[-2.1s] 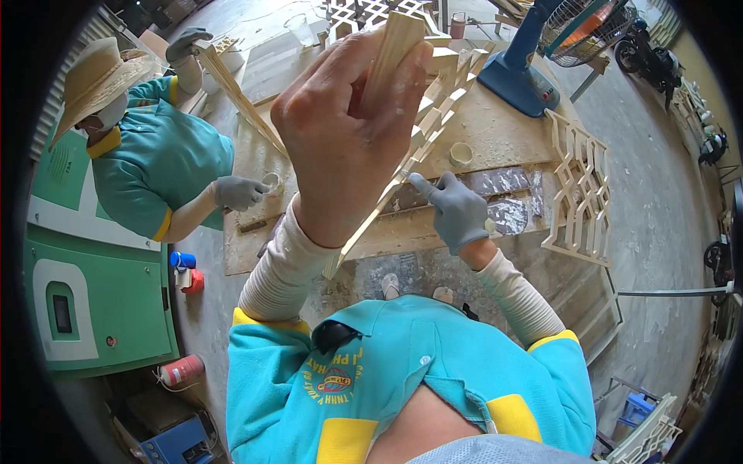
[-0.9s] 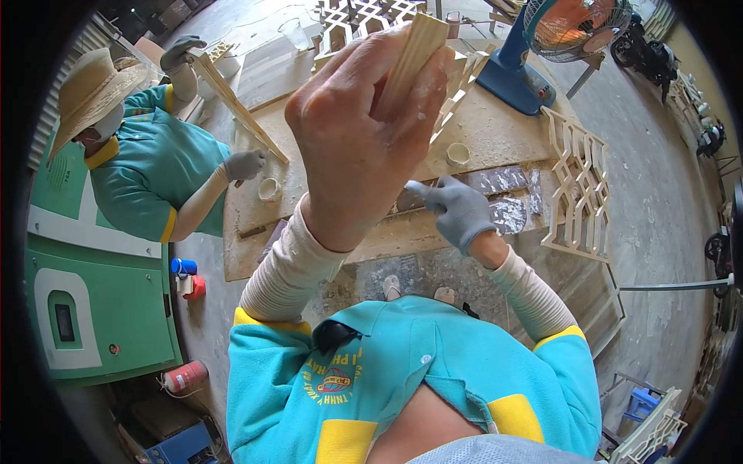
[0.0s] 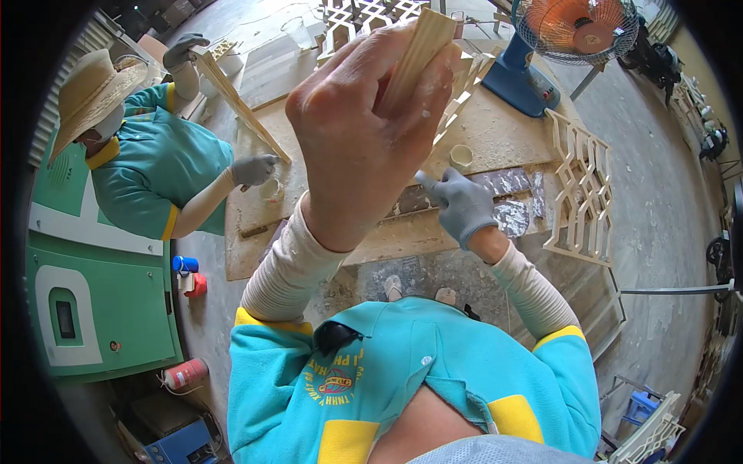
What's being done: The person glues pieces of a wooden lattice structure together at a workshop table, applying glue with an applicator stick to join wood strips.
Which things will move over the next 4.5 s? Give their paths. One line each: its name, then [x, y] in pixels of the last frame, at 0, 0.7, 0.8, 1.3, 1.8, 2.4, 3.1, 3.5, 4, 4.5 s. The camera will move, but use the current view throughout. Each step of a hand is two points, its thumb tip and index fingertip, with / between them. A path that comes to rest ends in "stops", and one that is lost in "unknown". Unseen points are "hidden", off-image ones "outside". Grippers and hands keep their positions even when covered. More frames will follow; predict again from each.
curved wooden lattice panel: [453, 107] [450, 109] [455, 109] [441, 124] [426, 123] [444, 97] [420, 123] [413, 119] [413, 118] [422, 116]
thin glue applicator blade: hidden [414, 189] [417, 185] [430, 166] [409, 173] [410, 172] [411, 171] [480, 154] [470, 160] [444, 145]
left hand: [449, 63]/[429, 40] [447, 58]/[428, 37] [450, 57]/[431, 38] [448, 50]/[427, 29] [430, 36]/[405, 18] [445, 42]/[424, 22] [410, 41]/[390, 24] [389, 52]/[374, 32] [366, 57]/[354, 31] [388, 42]/[369, 31]
right hand: [442, 193]/[415, 177] [440, 199]/[413, 184] [441, 190]/[417, 174] [448, 182]/[430, 162] [436, 189]/[416, 171] [432, 191]/[417, 172] [429, 190]/[416, 173] [484, 156]/[484, 150] [474, 160]/[481, 161] [464, 161]/[447, 147]

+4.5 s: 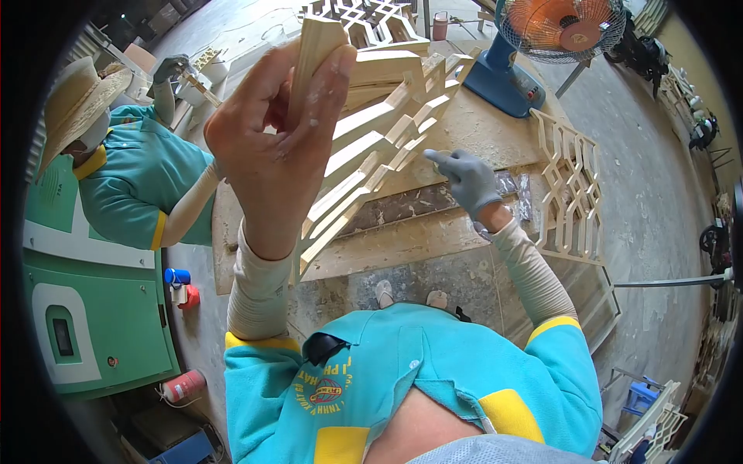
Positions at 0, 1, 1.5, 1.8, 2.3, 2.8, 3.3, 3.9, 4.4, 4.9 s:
curved wooden lattice panel: [388, 139] [389, 138] [386, 138] [386, 140] [378, 153] [361, 180] [344, 191] [343, 181] [365, 170] [363, 167]
thin glue applicator blade: [425, 153] [403, 167] [409, 154] [414, 155] [395, 177] [395, 187] [376, 204] [378, 191] [396, 167] [388, 175]
left hand: [348, 60]/[328, 50] [356, 58]/[334, 39] [351, 56]/[330, 29] [348, 58]/[327, 48] [301, 108]/[283, 91] [247, 302]/[234, 273] [242, 308]/[235, 286] [233, 250]/[233, 247] [268, 206]/[256, 205] [278, 190]/[260, 204]
right hand: [446, 169]/[427, 156] [436, 175]/[411, 163] [431, 175]/[410, 161] [435, 177]/[414, 160] [429, 191]/[408, 174] [414, 206]/[393, 184] [404, 224]/[379, 201] [415, 207]/[388, 189] [425, 184]/[397, 165] [422, 196]/[396, 180]

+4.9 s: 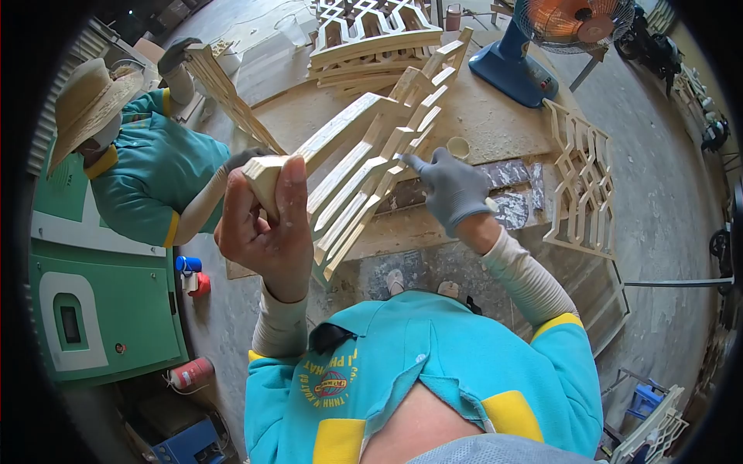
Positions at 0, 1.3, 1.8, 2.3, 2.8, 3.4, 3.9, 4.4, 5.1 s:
curved wooden lattice panel: [377, 139] [358, 151] [354, 173] [377, 162] [365, 149] [374, 142] [395, 130] [397, 131] [381, 141]
thin glue applicator blade: [402, 158] [467, 166] [465, 154] [456, 171] [390, 191] [385, 185] [381, 191] [389, 181] [392, 179]
left hand: [293, 159]/[275, 174] [236, 209]/[235, 205] [226, 252]/[239, 259] [267, 206]/[275, 219] [266, 205]/[271, 221] [287, 205]/[290, 224] [289, 214]/[293, 226] [292, 211]/[296, 225] [292, 208]/[292, 221]
right hand: [435, 179]/[409, 163] [479, 178]/[477, 167] [474, 147]/[478, 147] [466, 192]/[458, 171] [412, 207]/[393, 187] [408, 206]/[389, 186] [407, 206]/[385, 193] [415, 202]/[392, 181] [409, 194]/[393, 180]

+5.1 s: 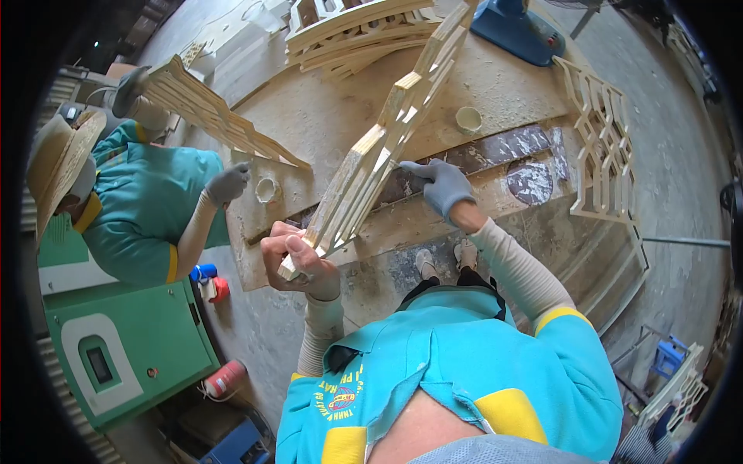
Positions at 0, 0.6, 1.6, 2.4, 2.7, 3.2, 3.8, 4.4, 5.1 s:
curved wooden lattice panel: [387, 135] [356, 139] [362, 137] [351, 144] [346, 144] [347, 149] [347, 145] [351, 147] [355, 129]
thin glue applicator blade: [402, 166] [382, 193] [376, 181] [358, 204] [362, 215] [365, 196] [351, 224] [371, 212] [380, 207]
left hand: [293, 239]/[296, 250] [246, 203]/[255, 222] [262, 211]/[266, 229] [255, 203]/[259, 223] [252, 200]/[258, 222] [259, 205]/[263, 225] [260, 204]/[263, 225] [258, 204]/[265, 225] [255, 165]/[263, 182]
right hand: [424, 181]/[403, 166] [396, 205]/[392, 202] [403, 197]/[381, 186] [385, 218]/[359, 204] [391, 230]/[365, 214] [390, 212]/[369, 197] [384, 234]/[359, 220] [396, 224]/[379, 212] [409, 224]/[383, 210]

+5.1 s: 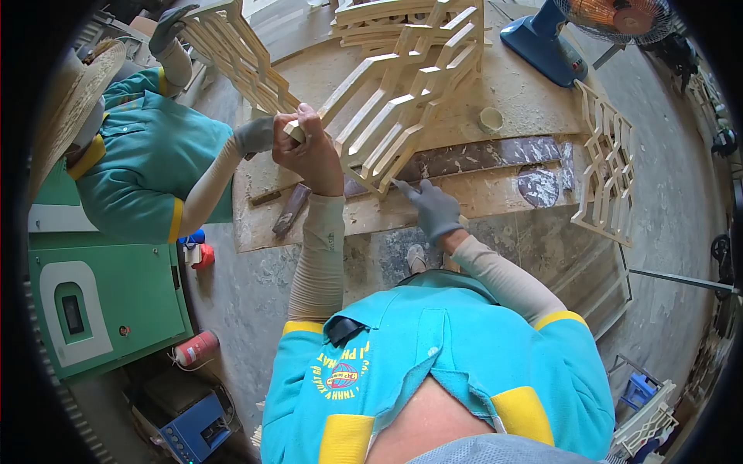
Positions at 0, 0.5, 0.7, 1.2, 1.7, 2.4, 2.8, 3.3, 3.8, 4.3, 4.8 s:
curved wooden lattice panel: [406, 95] [421, 92] [423, 91] [425, 93] [423, 91] [418, 89] [411, 90] [410, 84] [413, 85] [406, 83] [412, 82]
thin glue applicator blade: [398, 183] [392, 187] [389, 187] [393, 195] [410, 162] [396, 184] [393, 190] [422, 165] [418, 154] [410, 159] [400, 175]
left hand: [301, 107]/[304, 125] [327, 118]/[322, 137] [329, 123]/[327, 142] [333, 122]/[328, 143] [328, 124]/[326, 143] [322, 118]/[319, 139] [315, 116]/[314, 135] [311, 112]/[310, 134] [317, 117]/[315, 138] [306, 114]/[307, 132] [316, 117]/[313, 137]
right hand: [423, 204]/[401, 186] [417, 202]/[396, 184] [415, 203]/[393, 188] [419, 210]/[397, 194] [431, 186]/[410, 165] [423, 198]/[401, 179] [415, 199]/[400, 185] [434, 181]/[427, 165] [436, 174]/[416, 152] [430, 183]/[411, 160] [427, 195]/[406, 175]

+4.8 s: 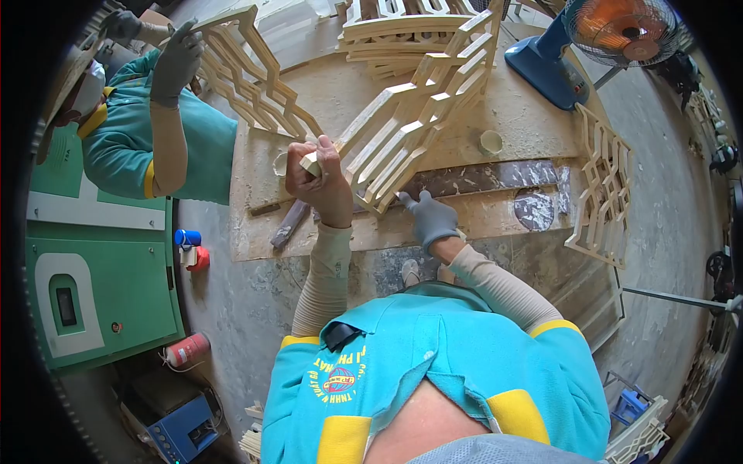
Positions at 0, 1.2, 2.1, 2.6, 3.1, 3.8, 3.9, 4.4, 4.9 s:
curved wooden lattice panel: [418, 109] [458, 112] [476, 107] [465, 105] [482, 103] [490, 116] [493, 121] [476, 115] [431, 94]
thin glue applicator blade: [399, 195] [401, 195] [454, 114] [326, 122] [333, 127] [343, 140] [346, 144] [334, 140] [305, 119]
left hand: [321, 139]/[318, 158] [339, 161]/[338, 179] [376, 173]/[366, 181] [354, 292]/[349, 299] [371, 300]/[368, 307] [378, 307]/[376, 314] [378, 310]/[377, 317] [377, 326]/[377, 332] [375, 332]/[377, 338]
right hand: [425, 216]/[405, 195] [412, 205]/[401, 194] [470, 153]/[472, 111] [349, 125]/[346, 107] [357, 127]/[359, 113] [368, 143]/[370, 129] [371, 143]/[372, 129] [360, 140]/[355, 127] [324, 120]/[321, 106]

